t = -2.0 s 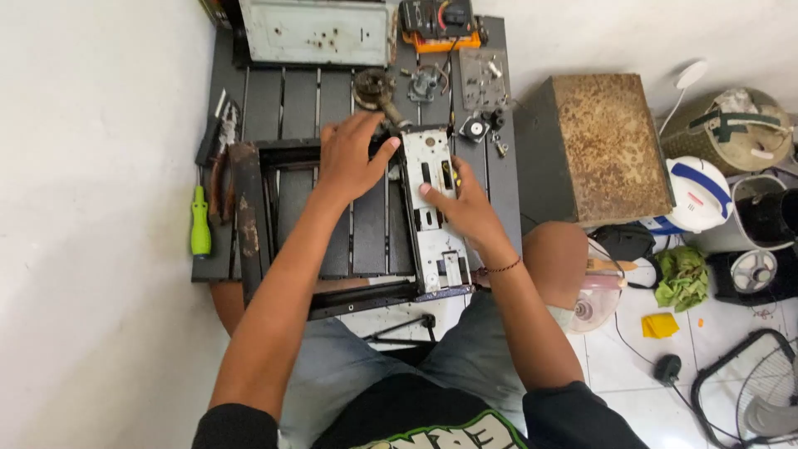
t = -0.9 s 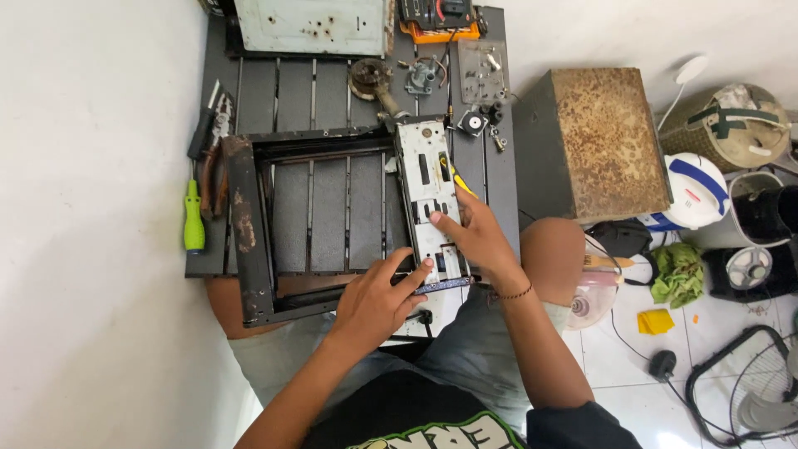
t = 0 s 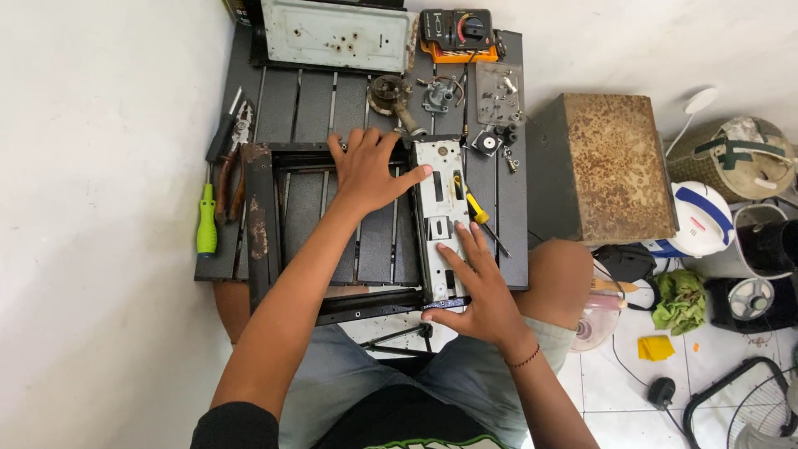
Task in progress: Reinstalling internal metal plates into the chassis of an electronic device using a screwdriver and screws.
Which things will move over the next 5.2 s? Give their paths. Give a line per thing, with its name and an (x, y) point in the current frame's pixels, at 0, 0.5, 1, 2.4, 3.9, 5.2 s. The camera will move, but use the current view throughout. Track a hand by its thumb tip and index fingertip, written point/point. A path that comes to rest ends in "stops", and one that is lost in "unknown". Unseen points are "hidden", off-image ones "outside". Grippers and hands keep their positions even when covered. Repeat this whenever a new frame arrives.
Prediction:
round rusty burner with tube: (390, 96) (390, 96) (390, 96) (385, 87) (361, 100) (361, 100)
small screw: hidden hidden hidden (514, 156) (484, 292) (440, 296)
left hand: (430, 169)/(398, 142) (428, 168)/(399, 138) (429, 167)/(398, 139) (392, 102)/(393, 81) (429, 164)/(393, 110) (442, 308)/(449, 259)
right hand: (418, 319)/(436, 245) (521, 158)/(522, 155) (499, 112)/(499, 106) (514, 158)/(520, 153) (487, 293)/(488, 286) (446, 298)/(444, 293)

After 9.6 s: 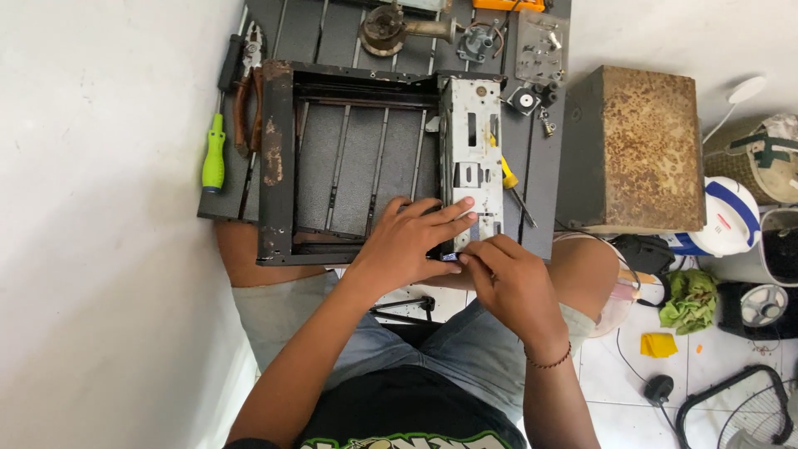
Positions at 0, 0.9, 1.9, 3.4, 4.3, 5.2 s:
black metal chassis frame: (369, 166) (371, 167) (373, 163) (372, 157) (379, 157) (389, 154)
silver slotted metal plate: (475, 166) (475, 166) (475, 166) (475, 166) (475, 166) (482, 147)
left hand: (459, 272)/(474, 219) (294, 278)/(285, 214) (321, 270)/(292, 199) (303, 88)/(288, 51) (302, 90)/(288, 63) (306, 88)/(294, 60)
right hand: (466, 257)/(466, 252) (356, 282)/(354, 244) (474, 260)/(471, 250) (258, 251)/(257, 203) (245, 314)/(274, 310) (244, 296)/(263, 306)

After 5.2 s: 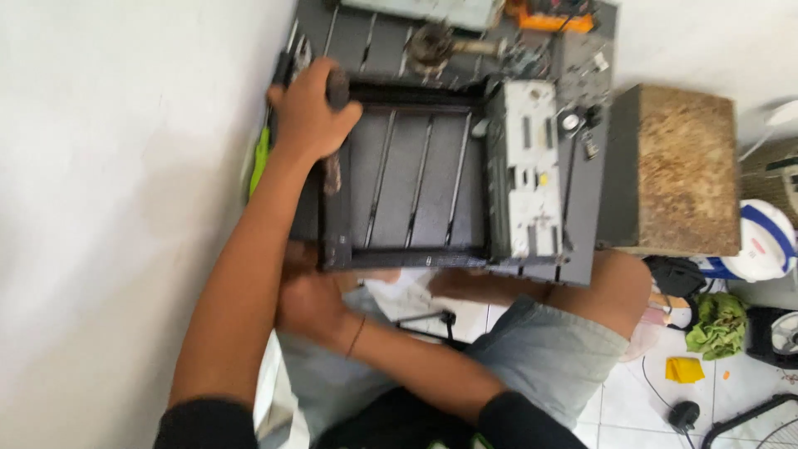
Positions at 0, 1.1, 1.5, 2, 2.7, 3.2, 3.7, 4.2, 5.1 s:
silver slotted metal plate: (527, 170) (526, 189) stops
yellow and black screwdriver: (557, 193) (557, 193) (557, 193) (553, 197) (607, 260) (589, 257) (584, 268) (582, 268) (580, 288)
left hand: (352, 105)/(342, 78) (355, 106)/(348, 74) (354, 108)/(344, 69) (498, 298)/(499, 230) (500, 289)/(512, 250) (496, 286)/(509, 250) (495, 286)/(511, 249) (489, 282)/(510, 249) (536, 293)/(524, 273)
right hand: (276, 306)/(294, 317) (284, 332)/(298, 343) (485, 335)/(492, 338) (547, 206)/(550, 187) (573, 273)/(591, 239) (563, 271)/(577, 239) (542, 281)/(575, 248) (549, 284)/(601, 234) (510, 274)/(646, 259)

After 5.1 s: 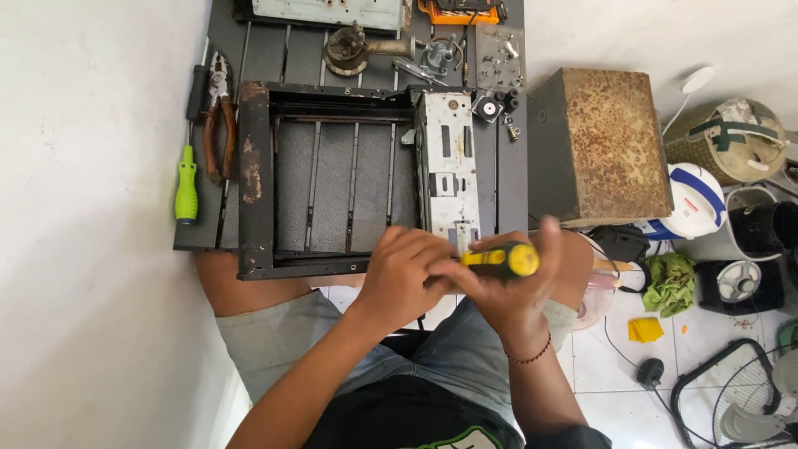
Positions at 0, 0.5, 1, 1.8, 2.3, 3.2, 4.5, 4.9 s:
yellow and black screwdriver: (491, 259) (469, 253) (496, 254) (488, 269) (486, 263) (482, 263) (489, 188) (489, 188)
left hand: (467, 272)/(455, 255) (465, 268)/(461, 249) (441, 271)/(445, 253) (440, 269)/(444, 253) (440, 269)/(442, 254) (437, 266)/(442, 253) (440, 272)/(445, 256) (442, 271)/(445, 256)
right hand: (437, 257)/(547, 224) (457, 274)/(474, 226) (456, 255)/(500, 236) (473, 280)/(511, 243) (504, 288)/(504, 249) (492, 278)/(484, 256) (502, 145)/(503, 137) (502, 70)/(490, 71)

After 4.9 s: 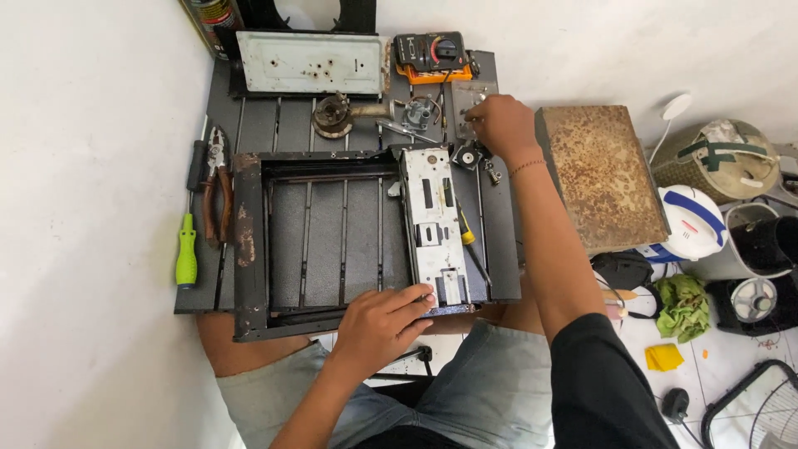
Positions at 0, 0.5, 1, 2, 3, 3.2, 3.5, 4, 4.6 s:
small screw: hidden hidden (491, 256) (465, 307) (461, 306) (461, 306) (459, 306) (460, 306) hidden
left hand: (428, 319)/(430, 304) (428, 316)/(430, 303) (431, 325)/(431, 304) (453, 315)/(461, 286) stops
right hand: (477, 119)/(467, 120) (469, 123)/(470, 125) (487, 262)/(491, 260) (467, 303)/(464, 302) (465, 305)/(462, 301) (465, 306)/(462, 302) (462, 306)/(461, 300) (464, 306)/(463, 301) (466, 234)/(474, 216)

